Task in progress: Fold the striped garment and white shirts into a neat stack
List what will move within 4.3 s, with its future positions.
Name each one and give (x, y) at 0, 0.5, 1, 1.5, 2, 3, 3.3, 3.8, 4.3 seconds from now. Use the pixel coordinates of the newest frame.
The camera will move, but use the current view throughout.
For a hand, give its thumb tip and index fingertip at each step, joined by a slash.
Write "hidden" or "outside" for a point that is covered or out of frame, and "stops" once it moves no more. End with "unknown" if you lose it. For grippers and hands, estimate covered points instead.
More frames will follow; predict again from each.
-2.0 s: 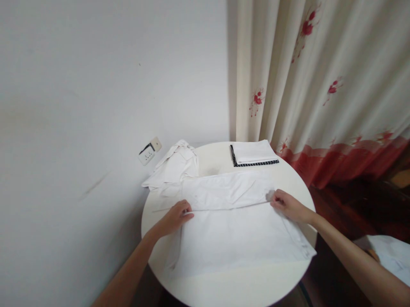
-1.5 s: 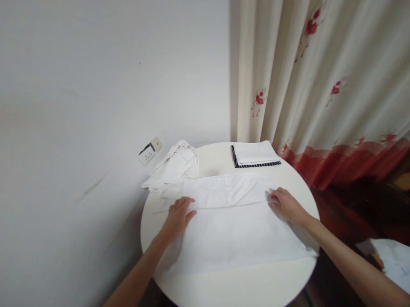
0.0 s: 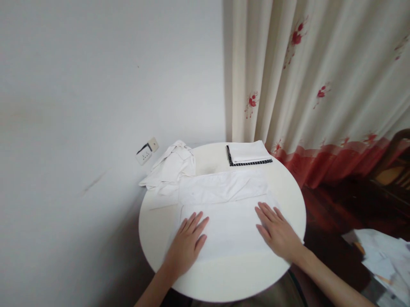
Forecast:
white shirt: (229, 214) (229, 216) (229, 216) (228, 215) (228, 218) (229, 217) (229, 217) (231, 227) (228, 212)
left hand: (204, 237)/(209, 220) (177, 251)/(181, 234) (203, 211)/(205, 204) (223, 206)/(223, 207) (222, 209)/(226, 203) (177, 266)/(189, 247) (172, 263)/(183, 254) (160, 254)/(162, 255) (186, 195)/(185, 198)
right hand: (258, 227)/(254, 209) (283, 237)/(276, 221) (254, 202)/(249, 196) (236, 203)/(235, 206) (238, 205)/(232, 202) (290, 253)/(275, 236) (294, 247)/(282, 238) (301, 229)/(298, 230) (260, 184)/(262, 188)

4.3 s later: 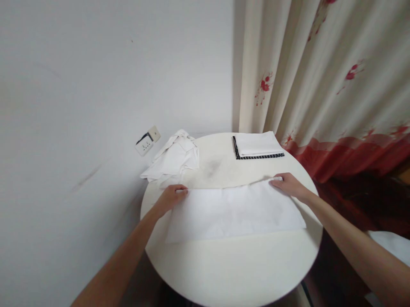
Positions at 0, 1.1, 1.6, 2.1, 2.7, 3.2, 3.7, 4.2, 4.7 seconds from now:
white shirt: (234, 211) (231, 213) (232, 213) (232, 213) (234, 224) (235, 215) (234, 185) (237, 199) (239, 197)
left hand: (188, 191)/(188, 194) (194, 216)/(199, 201) (227, 206)/(228, 192) (203, 194)/(206, 189) (190, 211)/(193, 205) (192, 200)/(188, 197) (188, 199)/(201, 195) (229, 191)/(233, 181) (232, 194)/(230, 180)
right hand: (271, 181)/(273, 186) (262, 202)/(263, 187) (241, 198)/(238, 184) (254, 191)/(252, 184) (276, 202)/(266, 195) (276, 195)/(271, 188) (294, 194)/(286, 196) (256, 187)/(248, 179) (247, 190)/(250, 178)

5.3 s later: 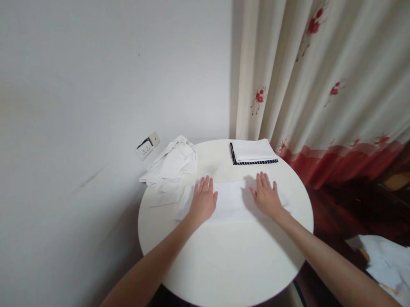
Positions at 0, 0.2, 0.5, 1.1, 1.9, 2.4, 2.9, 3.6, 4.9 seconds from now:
white shirt: (233, 201) (232, 202) (232, 202) (233, 201) (234, 202) (232, 201) (234, 199) (241, 199) (241, 204)
left hand: (214, 193)/(212, 181) (229, 190)/(229, 180) (230, 193)/(232, 182) (231, 194)/(233, 181) (234, 198)/(235, 184) (245, 214)/(252, 203) (245, 216)/(254, 208) (246, 193)/(246, 182) (252, 200)/(254, 186)
right hand: (252, 188)/(257, 176) (235, 189)/(235, 177) (233, 190)/(233, 181) unknown

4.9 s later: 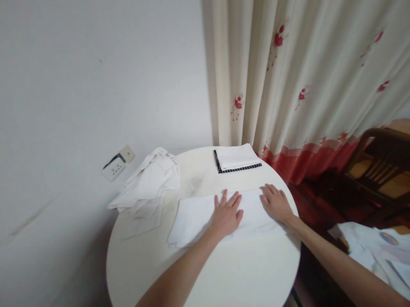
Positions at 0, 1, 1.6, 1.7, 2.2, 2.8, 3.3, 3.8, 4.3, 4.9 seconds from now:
white shirt: (231, 217) (236, 214) (237, 213) (237, 213) (227, 217) (212, 224) (215, 220) (211, 223) (207, 227) (205, 228)
left hand: (241, 211)/(242, 196) (240, 210)/(239, 195) (248, 230)/(243, 209) (252, 239)/(246, 214) (214, 198)/(221, 200) (201, 207)/(203, 209) (197, 210)/(201, 210) (190, 221)/(191, 214) (182, 226)/(178, 236) (182, 231)/(180, 223)
right hand: (263, 196)/(261, 188) (266, 191)/(265, 192) (254, 178)/(254, 180) (254, 178)/(255, 181) (234, 187)/(231, 187) (200, 216)/(197, 211) (227, 188)/(222, 187) (219, 189)/(215, 191) (215, 193)/(212, 193) (211, 199)/(211, 194)

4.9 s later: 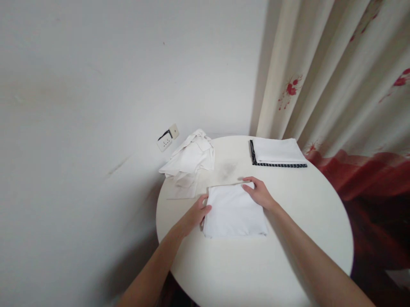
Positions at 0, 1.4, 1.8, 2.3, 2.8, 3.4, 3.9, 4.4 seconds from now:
left hand: (213, 206)/(211, 198) (230, 203)/(234, 190) stops
right hand: (243, 186)/(243, 180) (258, 193)/(252, 182) (259, 234)/(244, 210) (267, 236)/(250, 223) (245, 182)/(242, 181) (250, 187)/(249, 182) (242, 201)/(239, 187) (247, 205)/(244, 189)

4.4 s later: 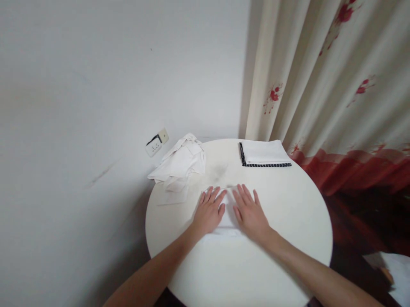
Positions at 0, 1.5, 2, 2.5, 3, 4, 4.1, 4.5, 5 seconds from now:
white shirt: (227, 212) (229, 210) (257, 174) (268, 145) (264, 149) stops
left hand: (223, 205)/(226, 193) (210, 206)/(208, 196) (240, 170)/(235, 157) (254, 146)/(251, 136) unknown
right hand: (239, 206)/(236, 191) (244, 205)/(247, 201) (271, 172)/(264, 171) (275, 141)/(277, 139) (275, 141)/(279, 138) (304, 142)/(303, 140) (301, 143)/(301, 138) (238, 178)/(236, 168) (236, 187)/(233, 179)

